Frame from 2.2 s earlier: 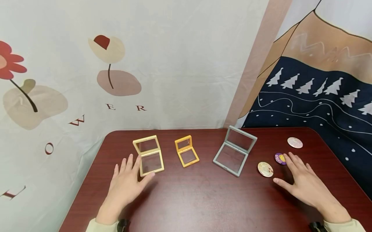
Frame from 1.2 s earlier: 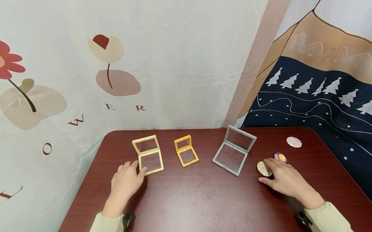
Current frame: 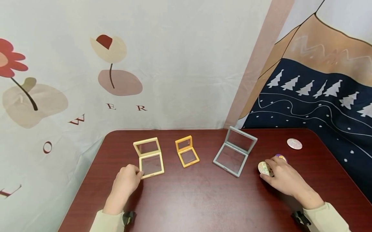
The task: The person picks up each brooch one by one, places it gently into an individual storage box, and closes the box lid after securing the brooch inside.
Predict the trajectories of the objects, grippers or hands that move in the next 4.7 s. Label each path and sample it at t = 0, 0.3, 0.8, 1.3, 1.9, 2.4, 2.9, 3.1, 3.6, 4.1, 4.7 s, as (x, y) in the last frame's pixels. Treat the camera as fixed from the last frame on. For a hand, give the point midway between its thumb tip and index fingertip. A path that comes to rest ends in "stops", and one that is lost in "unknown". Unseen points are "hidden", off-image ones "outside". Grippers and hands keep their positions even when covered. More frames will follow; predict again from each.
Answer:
pale yellow hinged display box: (149, 159) (150, 161) (151, 164) (152, 166) (153, 170) (154, 171) (154, 173) (155, 174) (157, 175) stops
round cream patterned brooch: (266, 169) (265, 168) (262, 167) (253, 167) (232, 166) (214, 166) (200, 167) (193, 167) (179, 171) (166, 174) (159, 178)
left hand: (136, 176) (136, 178) (134, 181) (136, 184) (137, 187) (137, 188) (137, 189) (137, 190) stops
right hand: (259, 170) (258, 169) (254, 167) (246, 167) (223, 166) (206, 167) (192, 167) (185, 168) (171, 172) (159, 176) (153, 180)

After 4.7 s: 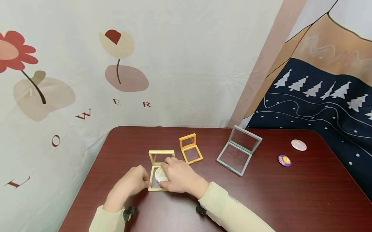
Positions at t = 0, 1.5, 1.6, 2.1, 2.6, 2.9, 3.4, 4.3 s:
right hand: (157, 177) (168, 162) (170, 158) (167, 155) (166, 159) (166, 164) (165, 176) (168, 190)

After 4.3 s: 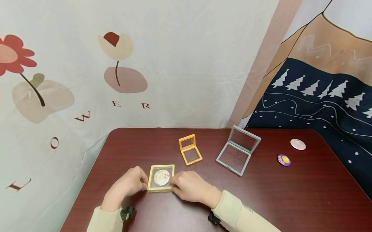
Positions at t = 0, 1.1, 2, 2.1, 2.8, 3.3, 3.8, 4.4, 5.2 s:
left hand: (141, 189) (143, 189) (141, 190) (140, 190) (140, 187) (150, 171) (166, 156) (179, 156) (181, 164)
right hand: (167, 190) (167, 192) (196, 173) (203, 171) (245, 162) (266, 158) (274, 156) (274, 157) (279, 161)

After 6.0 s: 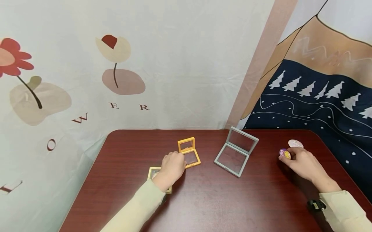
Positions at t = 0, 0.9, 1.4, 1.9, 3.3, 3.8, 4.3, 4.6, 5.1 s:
round purple and yellow brooch: (285, 155) (277, 147) (262, 148) (238, 149) (197, 158) (192, 161) stops
right hand: (279, 155) (272, 147) (257, 149) (233, 150) (190, 159) (186, 162) (185, 164) (185, 164) (189, 160)

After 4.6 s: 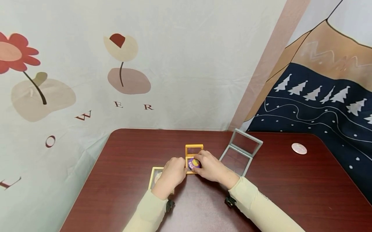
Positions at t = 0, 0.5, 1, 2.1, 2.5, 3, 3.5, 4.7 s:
right hand: (188, 165) (193, 160) (196, 147) (195, 150) (195, 154) (195, 161) (195, 165) (196, 172)

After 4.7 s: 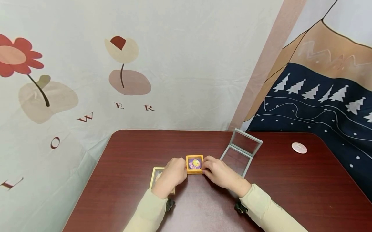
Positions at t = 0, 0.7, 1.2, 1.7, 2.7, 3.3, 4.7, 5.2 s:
left hand: (179, 172) (182, 172) (182, 173) (182, 173) (182, 172) (182, 172) (212, 161) (221, 159)
right hand: (197, 172) (197, 172) (197, 174) (200, 171) (248, 164) (281, 160) (298, 150) (294, 148)

